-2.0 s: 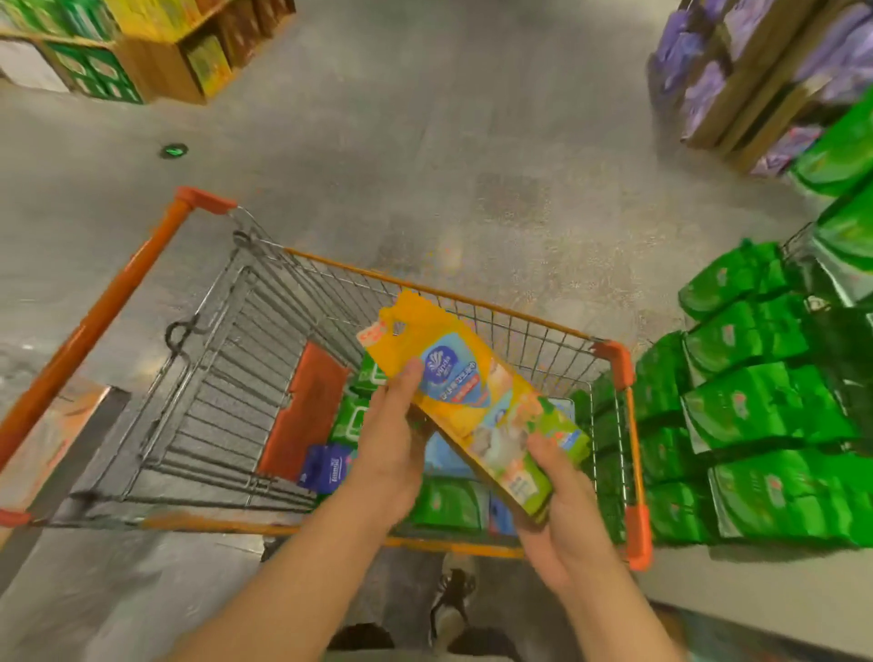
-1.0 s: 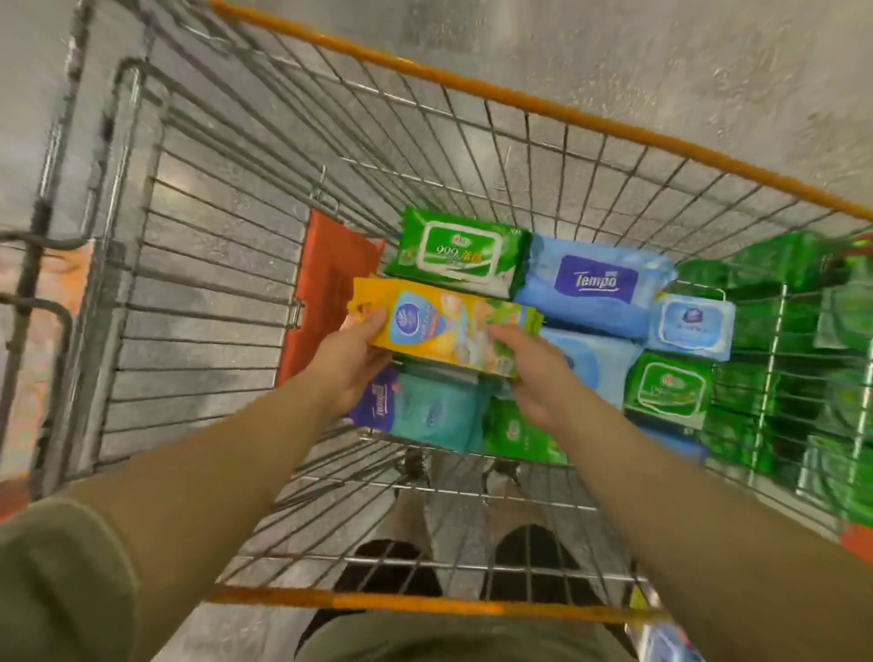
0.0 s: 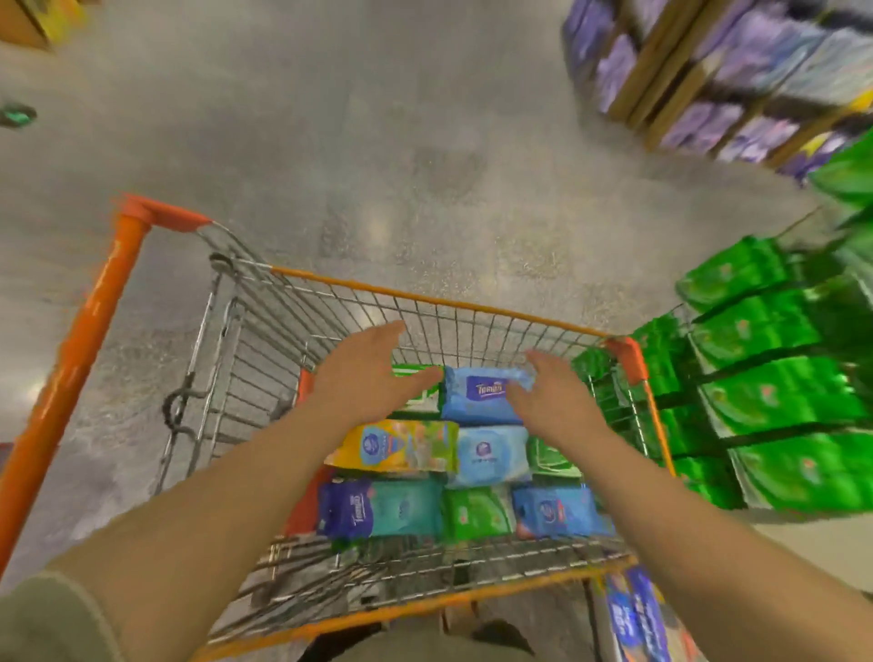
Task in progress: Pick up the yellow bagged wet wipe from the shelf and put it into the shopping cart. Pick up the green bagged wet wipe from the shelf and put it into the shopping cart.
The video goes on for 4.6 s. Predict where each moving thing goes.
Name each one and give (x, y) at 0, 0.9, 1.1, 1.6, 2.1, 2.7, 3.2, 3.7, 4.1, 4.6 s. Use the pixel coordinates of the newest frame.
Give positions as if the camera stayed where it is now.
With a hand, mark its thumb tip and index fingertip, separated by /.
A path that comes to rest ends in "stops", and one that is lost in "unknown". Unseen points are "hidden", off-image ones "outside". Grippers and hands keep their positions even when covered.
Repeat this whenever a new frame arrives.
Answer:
left hand: (441, 372)/(402, 316) outside unknown
right hand: (511, 387)/(530, 358) outside unknown

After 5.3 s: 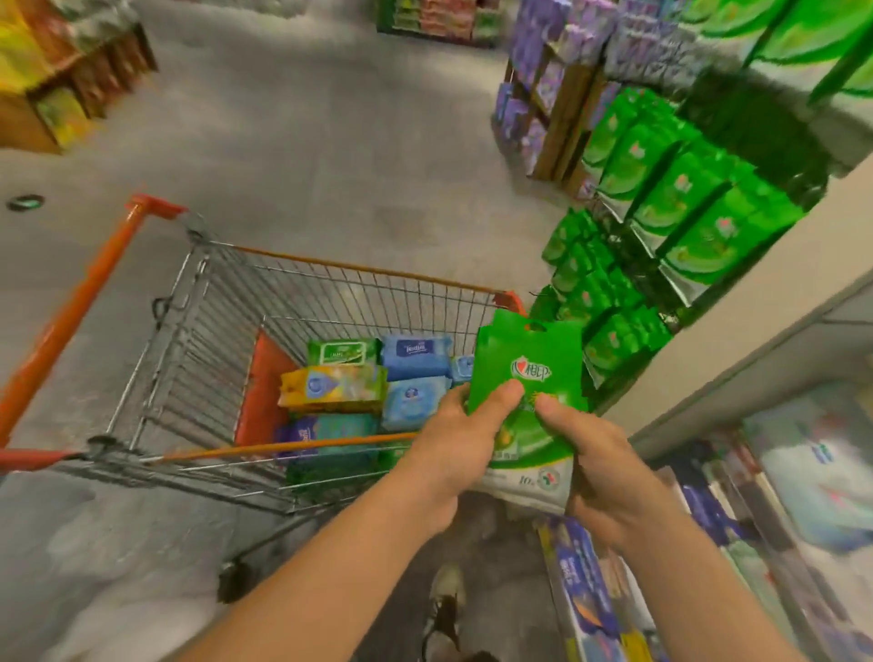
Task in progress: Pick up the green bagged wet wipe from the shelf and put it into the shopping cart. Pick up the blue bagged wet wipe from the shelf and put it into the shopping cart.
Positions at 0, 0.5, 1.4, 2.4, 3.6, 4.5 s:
green wet wipe pack: (525, 410) (488, 357) (470, 367) (473, 375) (473, 375) hidden
left hand: (518, 382)/(509, 388) (488, 337)/(481, 351) (463, 362)/(465, 373) (440, 272)/(406, 256) (495, 229)/(479, 175) unknown
right hand: (526, 401)/(505, 394) (489, 352)/(482, 356) (461, 354)/(465, 365) (497, 295)/(510, 289) (621, 300)/(676, 272) unknown

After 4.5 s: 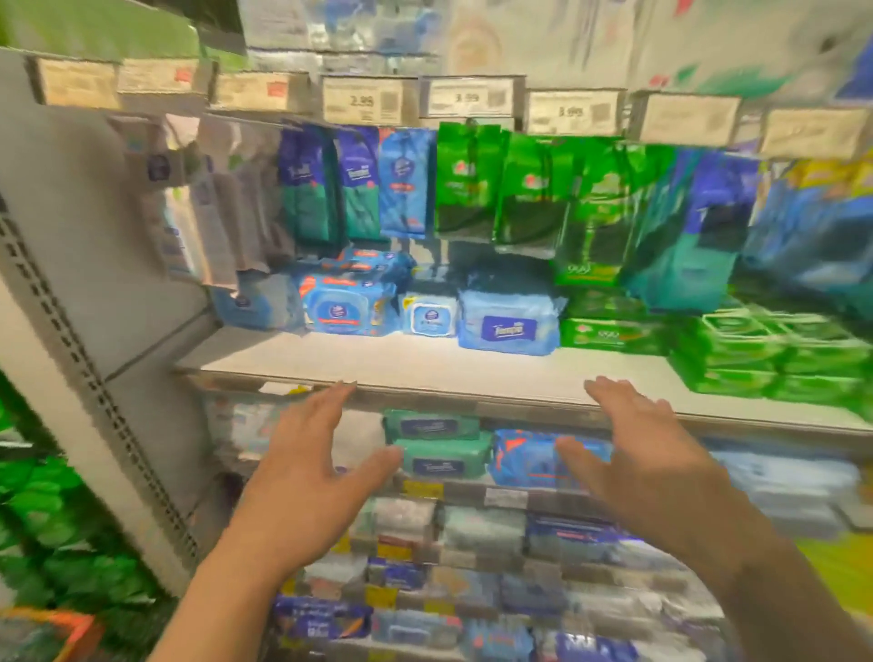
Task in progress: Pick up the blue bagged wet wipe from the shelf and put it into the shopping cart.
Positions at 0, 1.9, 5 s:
blue and teal Tempo wet wipe pack: (705, 232) (725, 219) hidden
left hand: (399, 451)/(362, 374) (678, 255)/(665, 257) unknown
right hand: (561, 438)/(592, 399) (698, 260)/(697, 256) unknown

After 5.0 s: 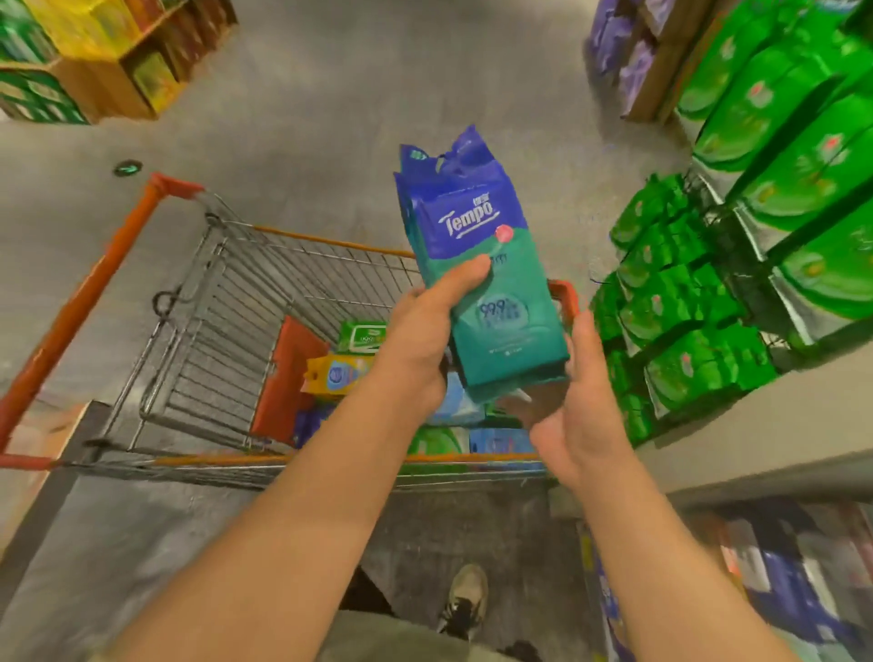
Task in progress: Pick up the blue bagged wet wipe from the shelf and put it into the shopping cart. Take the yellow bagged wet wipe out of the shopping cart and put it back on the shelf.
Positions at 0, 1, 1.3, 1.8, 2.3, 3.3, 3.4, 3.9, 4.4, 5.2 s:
blue and teal Tempo wet wipe pack: hidden (458, 413) (460, 438) (446, 434) stops

